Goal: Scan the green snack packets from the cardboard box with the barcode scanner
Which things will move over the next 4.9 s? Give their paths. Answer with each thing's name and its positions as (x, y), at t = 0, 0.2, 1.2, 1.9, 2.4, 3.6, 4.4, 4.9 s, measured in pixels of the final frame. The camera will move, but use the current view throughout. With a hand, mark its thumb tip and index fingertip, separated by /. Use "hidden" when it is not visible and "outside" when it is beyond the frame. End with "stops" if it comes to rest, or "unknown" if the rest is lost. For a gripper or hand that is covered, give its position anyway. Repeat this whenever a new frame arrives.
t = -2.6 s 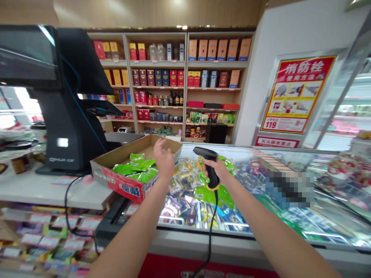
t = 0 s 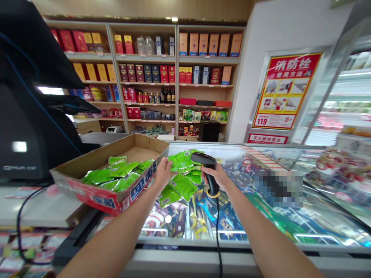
black barcode scanner: (209, 171) (209, 171) (179, 161) (209, 169) (209, 168) (208, 169) (206, 172) (192, 167)
green snack packet: (184, 186) (184, 186) (184, 186) (184, 186) (190, 185) (178, 159) (178, 161) hidden
left hand: (173, 161)/(168, 164) (175, 161)/(169, 165) (143, 154)/(142, 152) (185, 192)/(179, 180) (187, 180)/(184, 173) (176, 160)/(173, 159) (172, 160)/(171, 160) unknown
right hand: (202, 168)/(202, 171) (201, 168)/(203, 173) (169, 160)/(173, 165) (202, 164)/(202, 168) (201, 164)/(202, 168) (199, 165)/(200, 169) (196, 168)/(199, 173) (184, 165)/(186, 168)

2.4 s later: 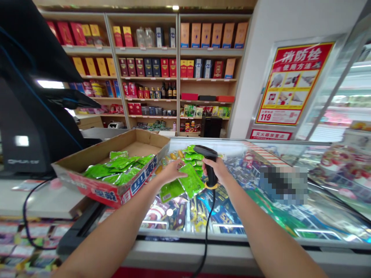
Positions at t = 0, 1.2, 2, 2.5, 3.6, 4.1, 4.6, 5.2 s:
black barcode scanner: (210, 164) (209, 164) (207, 167) (193, 162) (209, 164) (210, 164) (207, 167) (207, 169)
green snack packet: (191, 180) (178, 154) (179, 156) hidden hidden hidden hidden hidden
green snack packet: hidden hidden hidden hidden (189, 167) (189, 173) (178, 160) (179, 159)
left hand: (188, 176)/(184, 168) (177, 155)/(174, 155) (173, 155)/(172, 155) unknown
right hand: (202, 159)/(203, 164) (200, 160)/(201, 164) (197, 164)/(200, 168) (184, 160)/(187, 163) (202, 160)/(203, 164) (201, 160)/(204, 164) (199, 164)/(200, 167) (198, 165)/(200, 169)

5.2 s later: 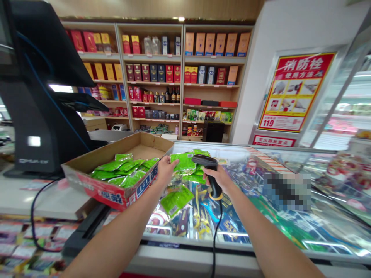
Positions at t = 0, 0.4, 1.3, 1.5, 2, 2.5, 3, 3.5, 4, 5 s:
black barcode scanner: (212, 174) (209, 173) (202, 164) (214, 168) (214, 171) (213, 171) (212, 171) (212, 172) (188, 157) (217, 169)
green snack packet: (177, 200) (177, 200) (177, 200) (176, 201) (185, 187) (186, 159) (186, 160) (183, 156) (144, 139) hidden
left hand: (179, 159)/(173, 161) (171, 154)/(170, 159) (189, 171)/(187, 168) (182, 206)/(186, 183) (188, 174)/(183, 170) (183, 161)/(178, 162) (182, 161)/(178, 163) (179, 159)/(174, 159) (152, 148)/(150, 147) (192, 178)/(191, 172)
right hand: (202, 170)/(204, 174) (200, 169)/(202, 172) (193, 160)/(195, 163) (206, 163)/(207, 165) (206, 166)/(207, 170) (205, 167)/(206, 173) (204, 168)/(207, 174) (203, 168)/(205, 174) (180, 154)/(182, 158) (209, 165)/(211, 167)

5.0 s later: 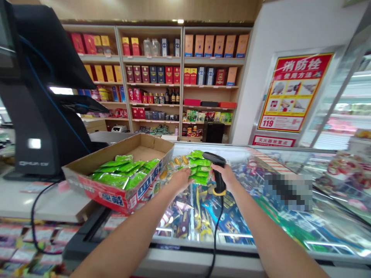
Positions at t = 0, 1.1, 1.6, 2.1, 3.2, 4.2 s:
black barcode scanner: (218, 170) (215, 172) (211, 176) (210, 178) (206, 173) (216, 169)
green snack packet: (198, 178) hidden (187, 157) (182, 158) (173, 147) (116, 167)
right hand: (210, 166)/(211, 168) (206, 168)/(208, 173) (202, 174)/(203, 176) (202, 175)/(202, 176) (198, 171)/(199, 172) (209, 166)/(210, 169)

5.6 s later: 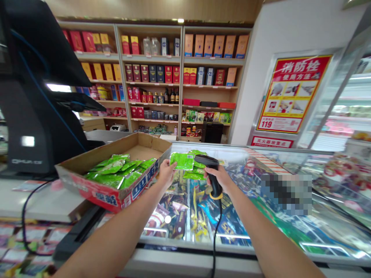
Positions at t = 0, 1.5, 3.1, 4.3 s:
black barcode scanner: (212, 173) (176, 158) (210, 174) (211, 172)
green snack packet: (182, 161) (117, 151) (104, 171) (104, 171)
green snack packet: hidden hidden (194, 177) (182, 159)
left hand: (179, 162)/(171, 163) (131, 149)/(127, 147) (195, 175)/(185, 174) (178, 159)/(174, 158)
right hand: (204, 169)/(205, 171) (168, 157)/(171, 163) (202, 169)/(204, 173) (203, 168)/(203, 171)

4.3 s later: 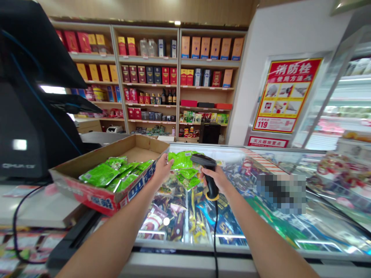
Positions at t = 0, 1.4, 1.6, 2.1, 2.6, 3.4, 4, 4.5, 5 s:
black barcode scanner: (209, 173) (185, 167) (194, 168) (212, 171) (210, 172) (210, 174) (212, 171) (199, 168) (166, 167)
green snack packet: hidden hidden hidden (190, 169) (194, 177) (179, 156) (186, 158) (165, 145) hidden
left hand: (176, 160)/(172, 159) (130, 155)/(115, 150) (152, 153)/(149, 145) (191, 175)/(182, 163) (194, 181)/(192, 170) (180, 160)/(173, 158) (185, 163)/(178, 162) (166, 150)/(162, 155) (126, 153)/(134, 155)
right hand: (201, 169)/(201, 172) (176, 165)/(179, 168) (185, 164)/(188, 167) (204, 167)/(205, 171) (203, 168)/(204, 172) (203, 168)/(203, 171) (205, 166)/(205, 171) (191, 164)/(192, 168) (156, 165)/(159, 168)

